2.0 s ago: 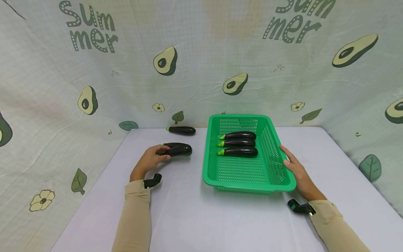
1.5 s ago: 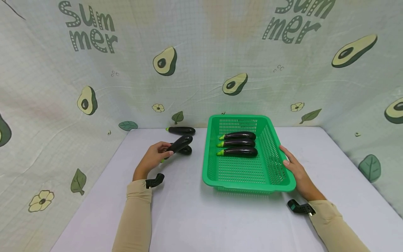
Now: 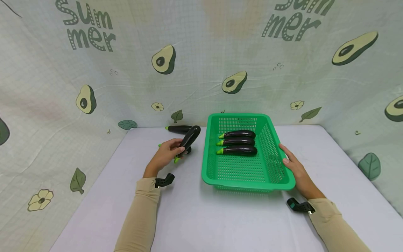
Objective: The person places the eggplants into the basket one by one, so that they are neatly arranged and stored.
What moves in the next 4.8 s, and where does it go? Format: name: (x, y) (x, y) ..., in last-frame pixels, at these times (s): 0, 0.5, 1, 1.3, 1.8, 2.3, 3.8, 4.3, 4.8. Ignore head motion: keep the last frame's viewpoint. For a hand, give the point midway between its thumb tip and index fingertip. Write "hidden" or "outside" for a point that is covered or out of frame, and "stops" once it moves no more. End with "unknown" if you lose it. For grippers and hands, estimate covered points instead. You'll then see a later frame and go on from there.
dark purple eggplant: (188, 141) (192, 139) (195, 135) (198, 134) (201, 131) (210, 126) (237, 128) (241, 133) (244, 139)
left hand: (185, 146) (188, 143) (193, 139) (195, 138) (198, 136) (206, 131) (232, 132) (236, 137) (241, 143)

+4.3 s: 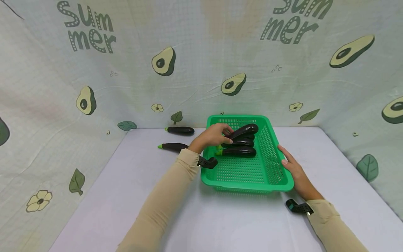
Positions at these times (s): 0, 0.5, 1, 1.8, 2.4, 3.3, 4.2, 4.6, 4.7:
dark purple eggplant: (240, 134) (243, 141) (242, 146) (240, 153) (238, 157) stops
left hand: (235, 138) (240, 144) (239, 150) (237, 155) (236, 158) (236, 158) stops

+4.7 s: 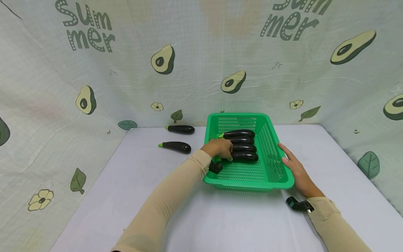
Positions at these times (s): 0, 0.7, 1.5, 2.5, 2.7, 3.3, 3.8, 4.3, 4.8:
left hand: (234, 158) (234, 157) (232, 157) (231, 157) (235, 152) (210, 129) (191, 136) (185, 137) (177, 138)

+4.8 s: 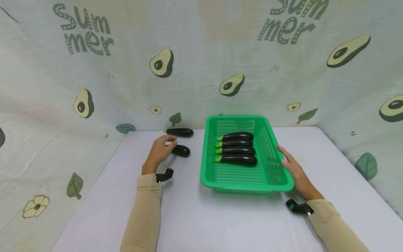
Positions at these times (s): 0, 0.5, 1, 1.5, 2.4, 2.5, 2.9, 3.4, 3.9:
left hand: (176, 141) (173, 146) (175, 149) (175, 150) (174, 151) (174, 151) (174, 150) (174, 148) (175, 146)

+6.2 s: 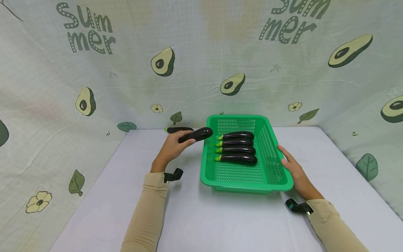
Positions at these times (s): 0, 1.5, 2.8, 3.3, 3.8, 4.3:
dark purple eggplant: (194, 136) (216, 133) (235, 142) (238, 145) (240, 149) (241, 156)
left hand: (194, 137) (217, 135) (235, 142) (238, 145) (239, 151) (240, 157)

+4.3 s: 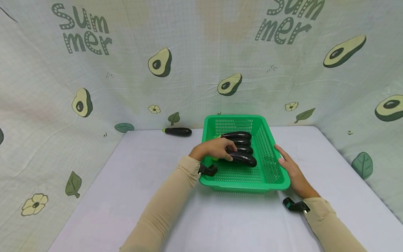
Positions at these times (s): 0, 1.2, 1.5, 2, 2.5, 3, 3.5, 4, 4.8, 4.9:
dark purple eggplant: (237, 156) (237, 159) (236, 160) (237, 167) (240, 180) stops
left hand: (237, 157) (237, 161) (237, 162) (235, 163) (235, 165) (236, 165) (236, 159) (229, 146) (202, 133) (199, 133)

